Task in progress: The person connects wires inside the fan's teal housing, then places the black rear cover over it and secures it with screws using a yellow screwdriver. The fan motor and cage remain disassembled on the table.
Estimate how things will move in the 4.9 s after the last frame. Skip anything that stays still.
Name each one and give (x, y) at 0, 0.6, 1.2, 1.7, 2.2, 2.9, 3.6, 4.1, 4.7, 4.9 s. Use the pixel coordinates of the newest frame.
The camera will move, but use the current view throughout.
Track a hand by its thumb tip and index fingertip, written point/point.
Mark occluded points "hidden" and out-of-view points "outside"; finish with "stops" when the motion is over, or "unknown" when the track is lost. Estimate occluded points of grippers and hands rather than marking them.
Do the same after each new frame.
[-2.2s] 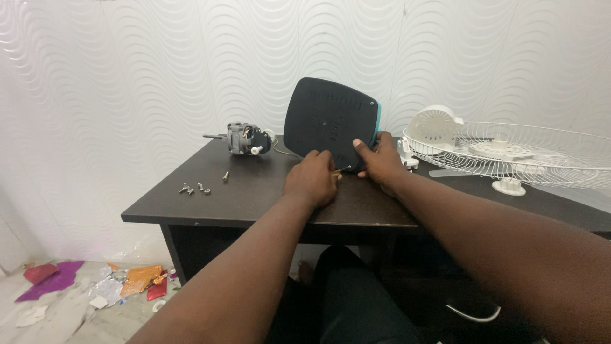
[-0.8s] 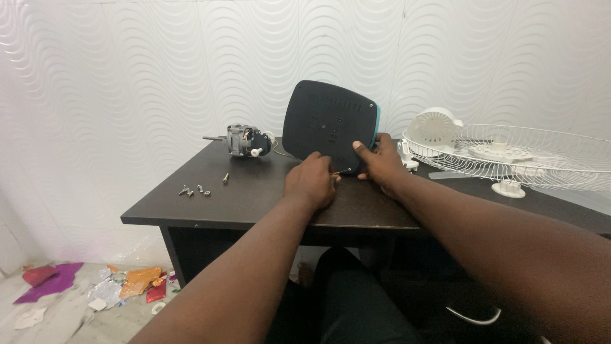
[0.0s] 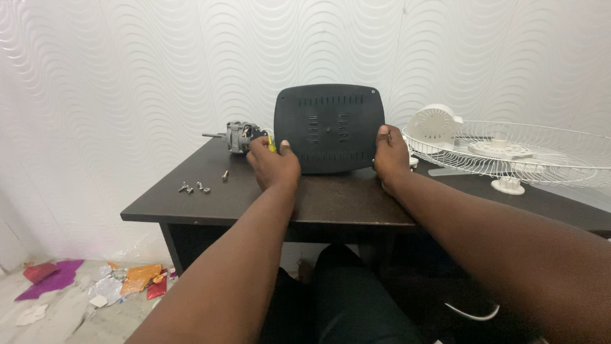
black and teal fan base: (328, 128) (327, 129) (332, 127) (333, 127) (333, 127) (333, 127) (314, 129) (318, 126) stops
yellow screwdriver: (272, 144) (275, 144) (291, 140) (297, 160) (280, 157) (270, 170) (258, 184) stops
left hand: (287, 143)/(268, 141) (283, 143)/(269, 143) (290, 154)/(284, 151) (292, 172)/(286, 167) (281, 170)/(275, 166) (278, 177)/(259, 176) (209, 179)/(202, 176) (216, 188)/(203, 189) (209, 186)/(205, 189) (204, 184)/(204, 187)
right hand: (383, 129)/(376, 132) (362, 133)/(377, 133) (362, 136)/(383, 139) (362, 136)/(384, 138) (363, 136)/(384, 140) (362, 136)/(385, 138) (336, 160)/(339, 127) (328, 164)/(328, 145) (307, 184)/(318, 180) (304, 185)/(318, 183)

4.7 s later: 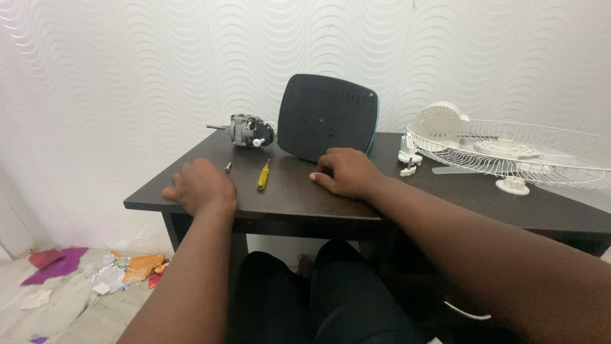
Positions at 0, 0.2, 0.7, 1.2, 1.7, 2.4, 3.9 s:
black and teal fan base: (327, 118) (327, 118) (327, 118) (327, 118) (327, 118) (333, 118) (351, 121)
left hand: (214, 177)/(209, 179) (209, 174)/(208, 177) (223, 165)/(226, 159) (311, 145)/(302, 136) (306, 150)/(299, 145) (304, 147)/(283, 140) (323, 151)/(321, 156)
right hand: (311, 177)/(323, 174) (309, 178)/(323, 177) (313, 170)/(318, 166) (315, 157)/(318, 151) (320, 152)/(326, 150) (339, 145)/(347, 147) (328, 158)/(331, 155)

